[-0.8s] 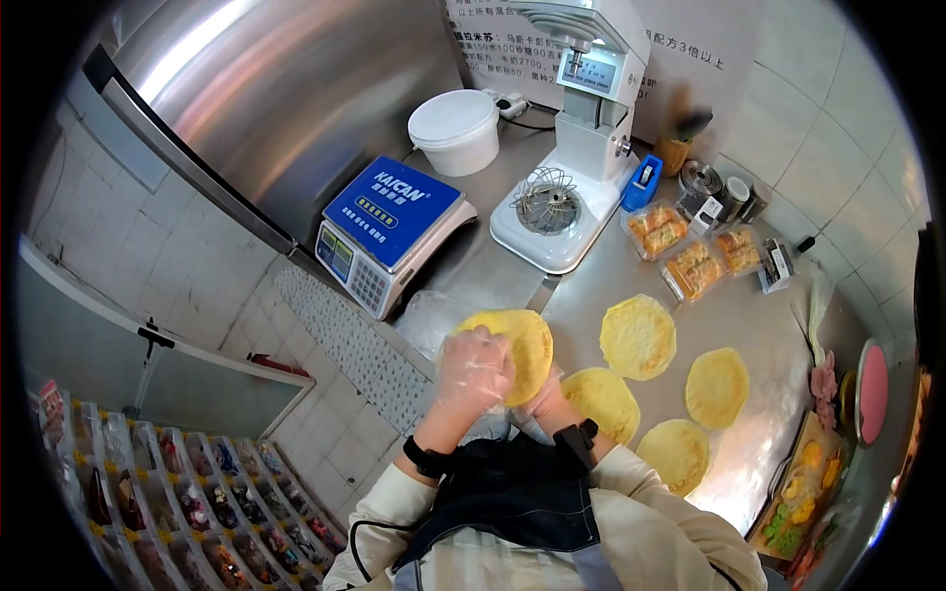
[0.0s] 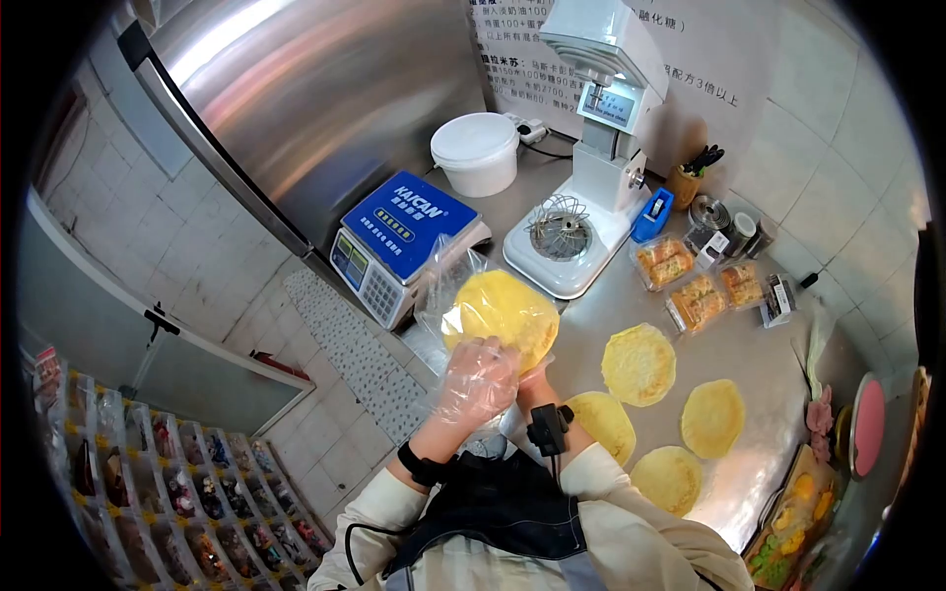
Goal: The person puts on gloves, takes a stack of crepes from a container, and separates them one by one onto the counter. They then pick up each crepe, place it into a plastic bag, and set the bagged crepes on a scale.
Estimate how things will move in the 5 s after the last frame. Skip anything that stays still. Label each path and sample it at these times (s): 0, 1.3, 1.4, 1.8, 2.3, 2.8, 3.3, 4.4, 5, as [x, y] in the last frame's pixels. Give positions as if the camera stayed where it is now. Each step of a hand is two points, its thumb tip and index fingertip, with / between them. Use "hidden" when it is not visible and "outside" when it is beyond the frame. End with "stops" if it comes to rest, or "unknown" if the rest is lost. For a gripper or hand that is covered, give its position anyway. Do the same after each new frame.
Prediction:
stack of yellow crepes: [503, 319] hidden hidden hidden [481, 393] [480, 416] [473, 417] [369, 296] [383, 239]
clear plastic bag: [476, 303] hidden hidden hidden [485, 392] [481, 413] [475, 411] [366, 284] [380, 223]
left hand: [511, 362]/[507, 361] [348, 366]/[370, 335] [320, 347]/[352, 320] [414, 342]/[419, 334] [410, 363]/[428, 356] [424, 405]/[449, 394] [424, 406]/[443, 397] [322, 285]/[345, 273] [342, 214]/[364, 189]

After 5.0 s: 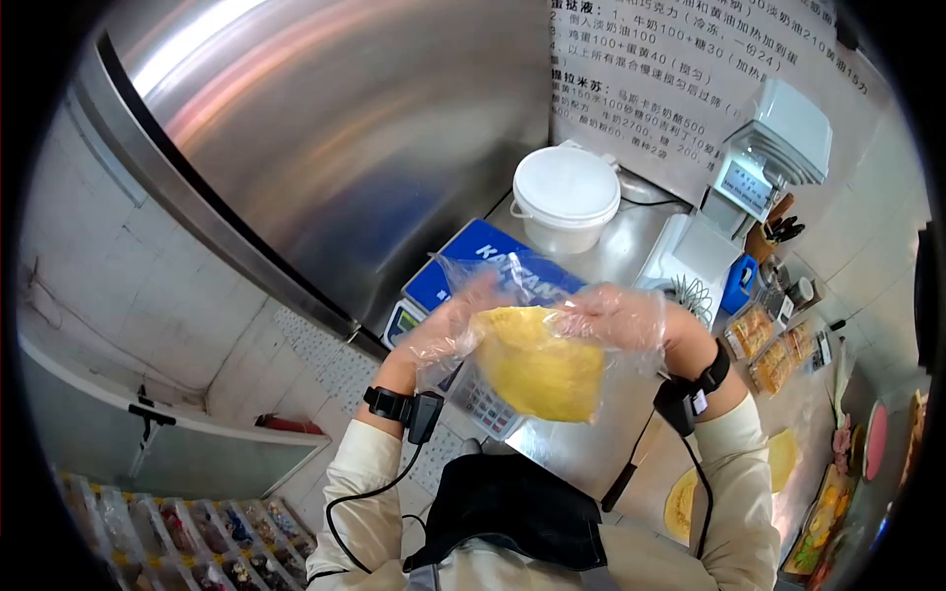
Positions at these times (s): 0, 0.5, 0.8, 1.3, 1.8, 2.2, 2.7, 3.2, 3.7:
stack of yellow crepes: [538, 362] [519, 269] [521, 308] [521, 308] [521, 308] [521, 308] [523, 306] [518, 306] [420, 349]
clear plastic bag: [532, 340] [513, 274] [519, 308] [519, 308] [519, 308] [519, 308] [525, 310] [522, 308] [421, 349]
left hand: [489, 339]/[490, 279] [458, 292]/[471, 289] [461, 358]/[478, 341] [462, 330]/[453, 333] [462, 327]/[456, 328] [493, 371]/[508, 348] [484, 361]/[484, 320] [489, 332]/[484, 304] [387, 354]/[414, 334]
right hand: [562, 323]/[549, 322] [558, 314]/[536, 292] [560, 372]/[551, 351] [559, 357]/[561, 353] [560, 362]/[565, 361] [513, 367]/[517, 334] [565, 363]/[568, 345] [547, 293]/[574, 286] [419, 399]/[407, 374]

